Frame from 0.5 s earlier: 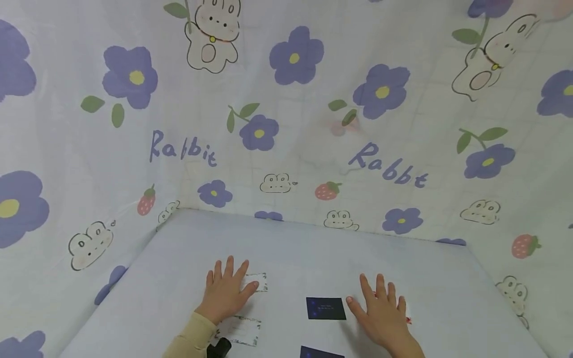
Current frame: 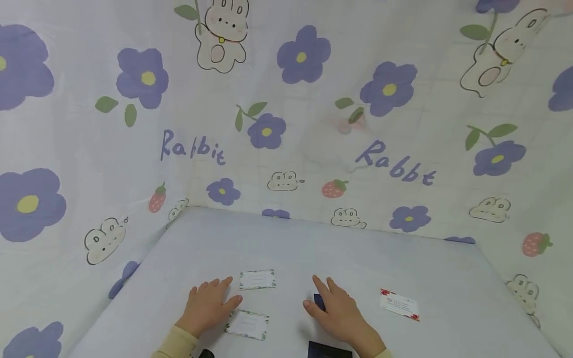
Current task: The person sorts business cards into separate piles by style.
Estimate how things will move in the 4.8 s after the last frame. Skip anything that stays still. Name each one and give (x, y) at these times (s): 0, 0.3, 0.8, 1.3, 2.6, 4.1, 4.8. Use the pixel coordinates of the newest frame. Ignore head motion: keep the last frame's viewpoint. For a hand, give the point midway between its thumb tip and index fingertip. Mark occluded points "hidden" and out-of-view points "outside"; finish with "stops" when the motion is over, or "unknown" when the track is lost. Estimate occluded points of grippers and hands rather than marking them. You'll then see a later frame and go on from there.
white business card with green leaf border: (248, 325) (248, 325) (248, 325) (248, 325) (253, 314) (287, 308) (288, 309)
left hand: (245, 277) (248, 280) (243, 285) (245, 280) (251, 273) (281, 269) (280, 269)
right hand: (311, 279) (293, 284) (272, 289) (279, 288) (290, 283) (320, 280) (318, 281)

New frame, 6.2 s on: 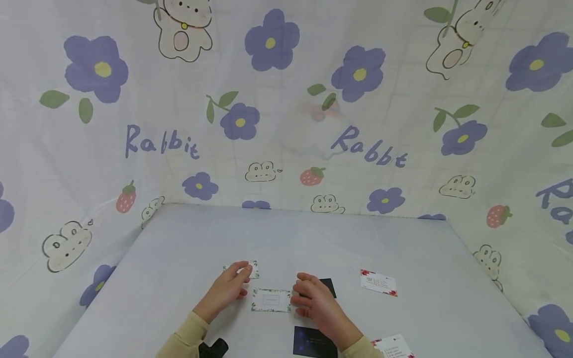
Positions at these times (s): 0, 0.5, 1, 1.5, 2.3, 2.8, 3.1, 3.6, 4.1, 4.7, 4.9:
white business card with green leaf border: (251, 268) (251, 268) (251, 268) (251, 268) (241, 269) (240, 269) (240, 268) (242, 268) (250, 269) (263, 274) (266, 275)
left hand: (258, 257) (237, 247) (230, 245) (231, 247) (231, 247) (229, 247) (228, 245) (230, 245) (237, 244) (248, 247) (252, 249)
right hand: (300, 269) (295, 258) (285, 244) (277, 243) (272, 245) (272, 244) (272, 245) (275, 245) (285, 246) (299, 252) (302, 254)

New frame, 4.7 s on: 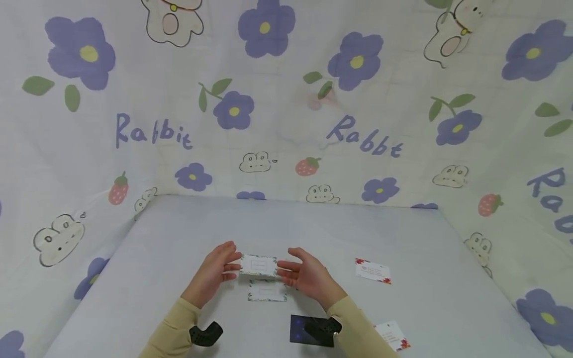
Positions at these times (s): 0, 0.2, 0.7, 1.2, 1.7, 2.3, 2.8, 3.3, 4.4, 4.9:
white business card with green leaf border: (259, 266) (263, 267) (270, 276) (271, 283) (266, 288) (264, 292) (273, 298) stops
left hand: (243, 239) (248, 241) (254, 246) (257, 252) (255, 257) (256, 260) (253, 260) (255, 259) (303, 248) (302, 249)
right hand: (295, 243) (298, 246) (303, 252) (302, 257) (296, 260) (295, 261) (297, 260) (300, 261) (336, 252) (338, 253)

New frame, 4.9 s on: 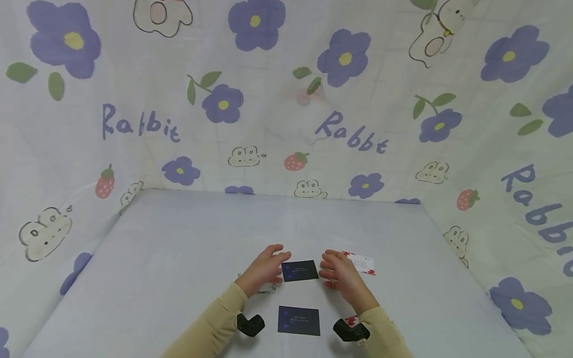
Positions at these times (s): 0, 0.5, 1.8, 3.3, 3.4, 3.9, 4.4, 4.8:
dark navy business card: (300, 271) (300, 271) (305, 269) (303, 282) stops
left hand: (291, 243) (290, 244) (287, 245) (284, 254) (284, 255) (284, 255) (284, 255) (274, 257)
right hand: (325, 246) (327, 246) (330, 248) (330, 258) (330, 259) (329, 259) (331, 258) (337, 265)

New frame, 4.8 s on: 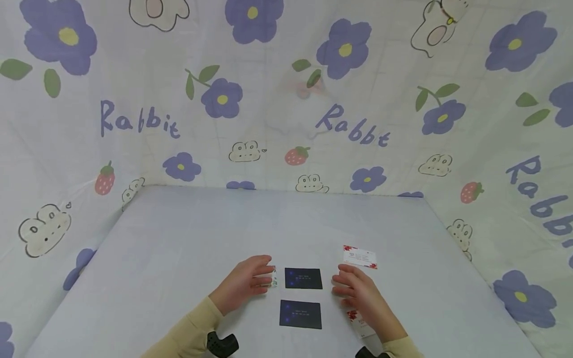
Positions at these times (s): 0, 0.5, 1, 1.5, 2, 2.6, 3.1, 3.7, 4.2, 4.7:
dark navy business card: (301, 314) (301, 314) (301, 314) (301, 314) (301, 314) (300, 314) (300, 314) (302, 293) (302, 275) (303, 276)
left hand: (275, 252) (265, 265) (270, 276) (276, 278) (280, 280) (280, 281) (280, 281) (285, 262) (287, 249) (287, 249)
right hand: (339, 260) (344, 272) (341, 282) (339, 285) (333, 285) (330, 285) (330, 285) (331, 268) (328, 252) (326, 252)

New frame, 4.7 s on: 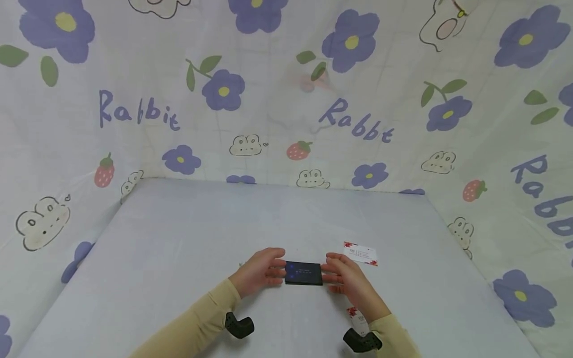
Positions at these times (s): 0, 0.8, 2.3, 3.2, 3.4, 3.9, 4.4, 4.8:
white business card with red flowers: (358, 319) (358, 319) (358, 319) (380, 323) stops
left hand: (288, 246) (289, 248) (337, 288) (361, 290) (362, 290) (357, 288) stops
right hand: (327, 249) (328, 250) (371, 267) (402, 295) (406, 297) (403, 300) stops

